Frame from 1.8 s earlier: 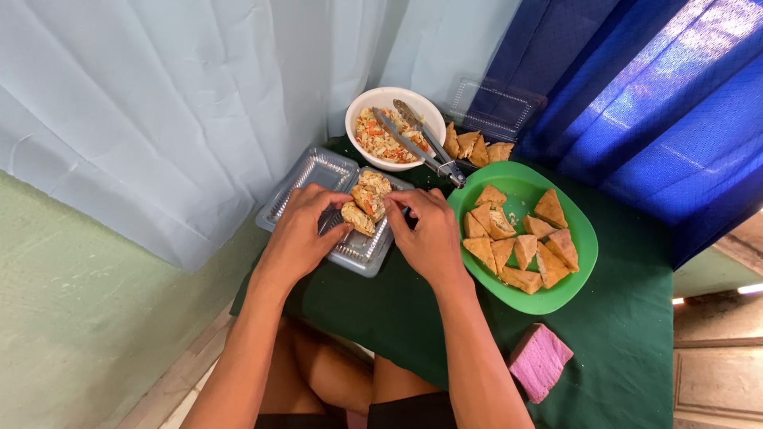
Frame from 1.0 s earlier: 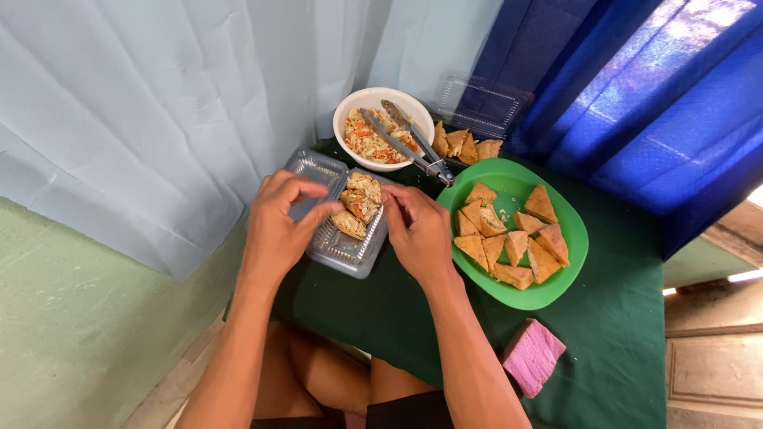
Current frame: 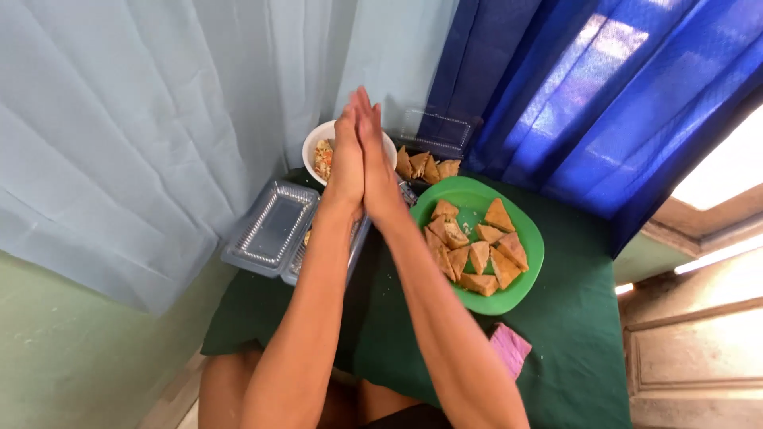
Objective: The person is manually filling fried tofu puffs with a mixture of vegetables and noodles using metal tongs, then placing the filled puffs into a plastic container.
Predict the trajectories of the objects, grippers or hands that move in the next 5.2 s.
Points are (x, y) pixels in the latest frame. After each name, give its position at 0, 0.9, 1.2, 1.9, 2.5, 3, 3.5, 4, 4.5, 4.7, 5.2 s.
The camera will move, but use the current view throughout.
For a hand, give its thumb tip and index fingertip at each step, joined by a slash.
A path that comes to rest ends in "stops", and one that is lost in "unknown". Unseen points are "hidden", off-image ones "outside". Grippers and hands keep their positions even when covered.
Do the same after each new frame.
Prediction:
slit fried tofu puff: (454, 232) (454, 232) (454, 232) (434, 186) (375, 153) (338, 120) (330, 129) (333, 132) (359, 150) (360, 162) (359, 144)
metal tongs: (404, 191) (404, 191) (404, 191) (404, 191) (404, 191) (404, 191) (374, 136) (392, 137) (370, 133) (363, 132) (368, 138)
left hand: (353, 106)/(363, 98) (458, 180)/(473, 170) (450, 185)/(462, 172) (422, 198)/(433, 171) (372, 165)/(375, 145) (338, 132)/(332, 103) (334, 135)/(325, 115) (335, 141)/(315, 103) (355, 156)/(353, 125) (346, 140)/(352, 131) (351, 138)/(349, 138)
right hand: (350, 136)/(355, 102) (473, 225)/(470, 216) (472, 228)/(466, 218) (449, 184)/(448, 164) (436, 77)/(440, 67) (415, 110)/(414, 103) (392, 186)/(398, 160) (406, 164)/(413, 144) (370, 146)/(364, 140) (367, 149)/(359, 144) (369, 140)/(364, 136)

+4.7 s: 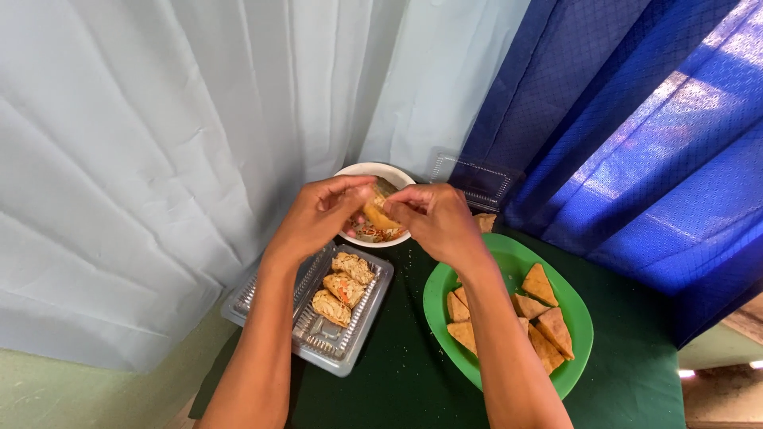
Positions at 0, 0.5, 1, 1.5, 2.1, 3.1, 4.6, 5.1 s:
slit fried tofu puff: (380, 212) (382, 192) (366, 180) (350, 176) (347, 179) stops
metal tongs: (385, 187) (391, 193) (396, 199) (401, 205) (405, 182) (425, 175) (422, 191) (417, 176)
left hand: (365, 194)/(374, 183) (372, 192)/(369, 190) (377, 197)/(366, 180) (357, 195)/(344, 166) (354, 194)/(340, 171) (348, 190)/(331, 172) (341, 188)/(328, 170) (340, 184)/(324, 168)
right hand: (389, 207)/(380, 200) (392, 196)/(386, 190) (379, 193)/(379, 184) (412, 236)/(425, 211) (402, 184)/(418, 164) (423, 167)/(442, 166) (428, 173)/(434, 185) (421, 173)/(430, 163)

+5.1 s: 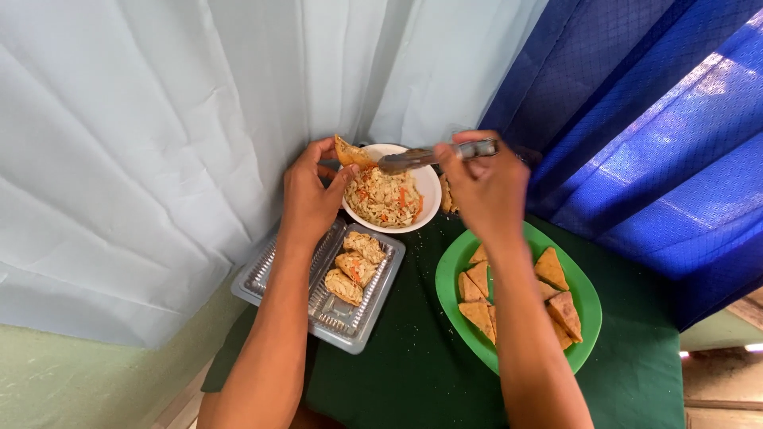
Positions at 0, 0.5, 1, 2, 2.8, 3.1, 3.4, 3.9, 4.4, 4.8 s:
metal tongs: (436, 155) (427, 172) (455, 163) (441, 156) (449, 172) (446, 154) (438, 164) (421, 175) (422, 168) (440, 166)
right hand: (440, 152)/(450, 141) (429, 179)/(434, 160) (458, 157)/(466, 149) (439, 161)/(450, 144) (457, 165)/(458, 158) (448, 155)/(459, 142) (442, 159)/(442, 152) (425, 162)/(428, 168) (421, 171)/(426, 156) (438, 169)/(440, 157)

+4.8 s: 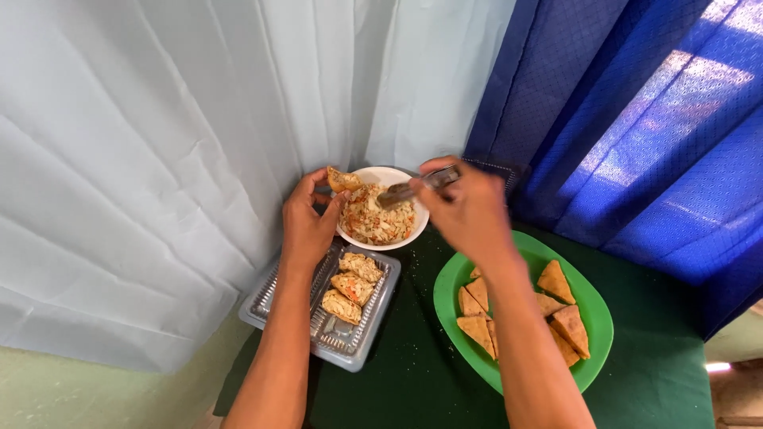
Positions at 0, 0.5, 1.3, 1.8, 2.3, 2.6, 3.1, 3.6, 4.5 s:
metal tongs: (418, 187) (400, 201) (417, 187) (385, 204) (420, 194) (404, 208) (422, 188) (444, 176) (451, 173)
right hand: (417, 190)/(418, 179) (396, 202)/(406, 187) (422, 180)/(430, 175) (384, 208)/(385, 185) (424, 193)/(428, 185) (407, 211)/(410, 195) (427, 189)/(429, 175) (455, 182)/(451, 164) (460, 168)/(466, 158)

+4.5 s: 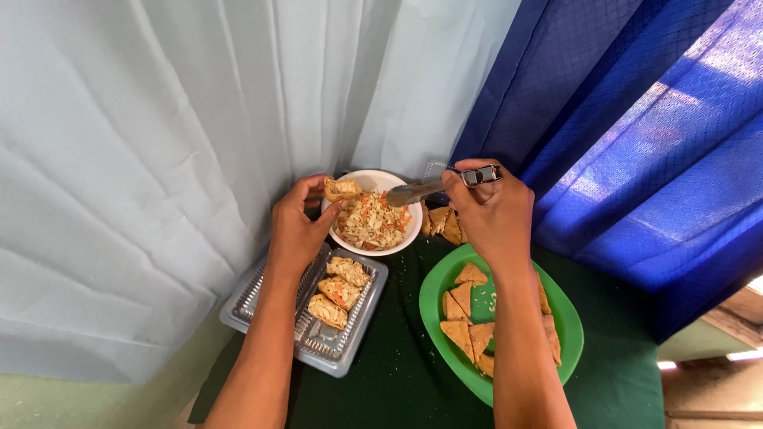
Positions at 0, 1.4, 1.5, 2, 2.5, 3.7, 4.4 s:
metal tongs: (442, 185) (448, 182) (452, 181) (424, 189) (451, 183) (412, 190) (432, 183)
right hand: (452, 181)/(458, 171) (457, 180)/(463, 166) (461, 177)/(466, 164) (428, 189)/(436, 173) (465, 174)/(469, 162) (421, 187)/(430, 176) (440, 182)/(448, 169)

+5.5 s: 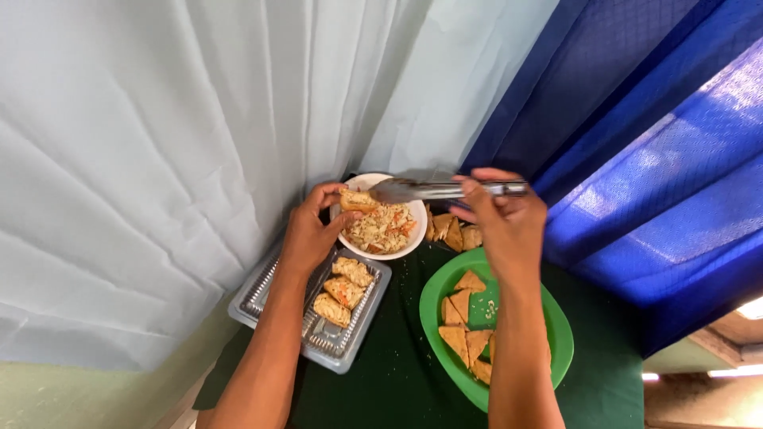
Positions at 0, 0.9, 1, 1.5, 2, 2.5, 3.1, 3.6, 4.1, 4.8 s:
metal tongs: (447, 191) (455, 193) (442, 197) (471, 194) (424, 205) (454, 202) (466, 198) (452, 213) (446, 212) (466, 196)
right hand: (463, 182)/(471, 173) (473, 183)/(480, 175) (457, 190)/(467, 178) (487, 185)/(497, 176) (429, 202)/(437, 191) (463, 198)/(472, 180) (473, 195)/(483, 176) (449, 219)/(457, 198) (441, 216)/(447, 200) (475, 189)/(483, 180)

